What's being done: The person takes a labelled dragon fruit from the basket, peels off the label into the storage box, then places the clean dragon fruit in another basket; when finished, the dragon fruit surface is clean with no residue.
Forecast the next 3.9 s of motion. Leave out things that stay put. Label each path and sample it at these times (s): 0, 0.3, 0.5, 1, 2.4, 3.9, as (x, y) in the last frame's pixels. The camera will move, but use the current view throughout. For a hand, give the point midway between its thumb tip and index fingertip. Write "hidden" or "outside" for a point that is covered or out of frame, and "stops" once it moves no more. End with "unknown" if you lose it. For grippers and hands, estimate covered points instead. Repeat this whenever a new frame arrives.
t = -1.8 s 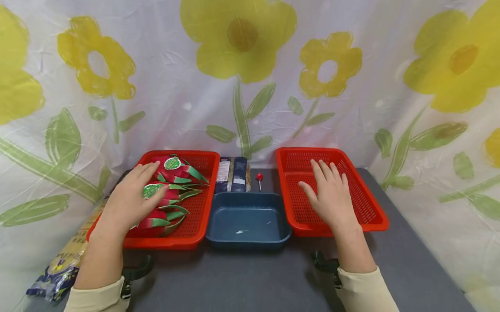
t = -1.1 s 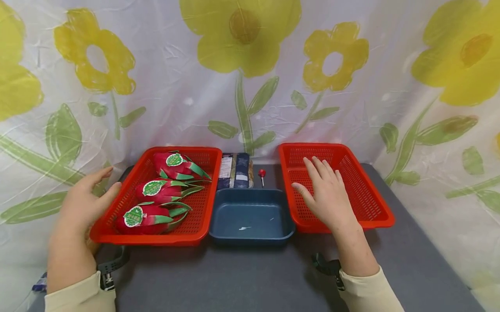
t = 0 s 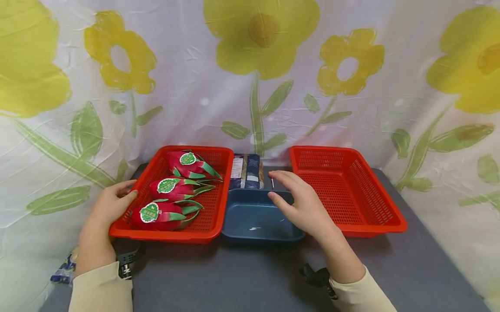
red dragon fruit: (162, 215) (162, 215) (162, 215) (162, 215) (154, 211) (238, 181)
round green sticker label: (149, 212) (149, 212) (149, 212) (149, 212) (148, 201) (244, 166)
right hand: (262, 185) (231, 189) (208, 193) (168, 210) (164, 216) (253, 189)

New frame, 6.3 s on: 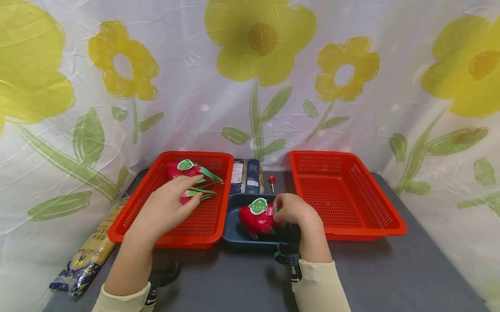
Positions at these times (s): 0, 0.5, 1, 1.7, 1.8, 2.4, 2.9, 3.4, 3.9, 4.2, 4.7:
round green sticker label: (259, 206) (259, 208) (258, 205) (256, 207) (256, 208) (271, 189) (295, 183) (310, 194) (310, 211) (310, 211) (308, 194)
left hand: (198, 187) (247, 208) (248, 219) (249, 218) (249, 218) (249, 219) (249, 218) (251, 217) (252, 218) (251, 218) (257, 224)
right hand: (268, 215) (268, 216) (260, 209) (252, 204) (252, 204) (269, 188) (293, 182) (306, 194) (306, 211) (305, 211) (304, 193)

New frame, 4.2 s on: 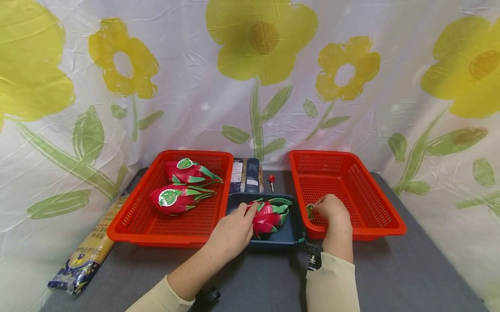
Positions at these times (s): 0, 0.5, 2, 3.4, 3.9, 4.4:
red dragon fruit: (266, 218) (267, 222) (253, 282) (259, 272) (266, 270) (325, 195)
round green sticker label: (310, 211) (309, 193) (254, 224) (259, 230) stops
left hand: (251, 217) (257, 223) (245, 279) (249, 265) (253, 258) (306, 194)
right hand: (305, 211) (304, 192) (251, 222) (325, 178) unknown

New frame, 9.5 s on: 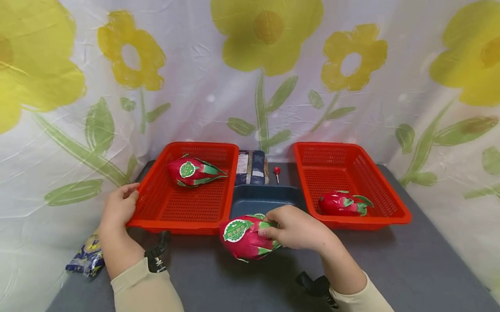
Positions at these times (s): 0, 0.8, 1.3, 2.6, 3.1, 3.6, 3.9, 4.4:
red dragon fruit: (248, 237) (255, 252) (260, 248) (261, 249) stops
round green sticker label: (236, 230) (248, 241) (254, 234) (253, 238) (257, 232) (275, 208) (274, 220) (275, 222)
left hand: (135, 188) (150, 167) (246, 240) stops
right hand: (258, 236) (264, 243) (269, 237) (249, 230) (255, 222) (271, 207) (271, 218) (269, 208)

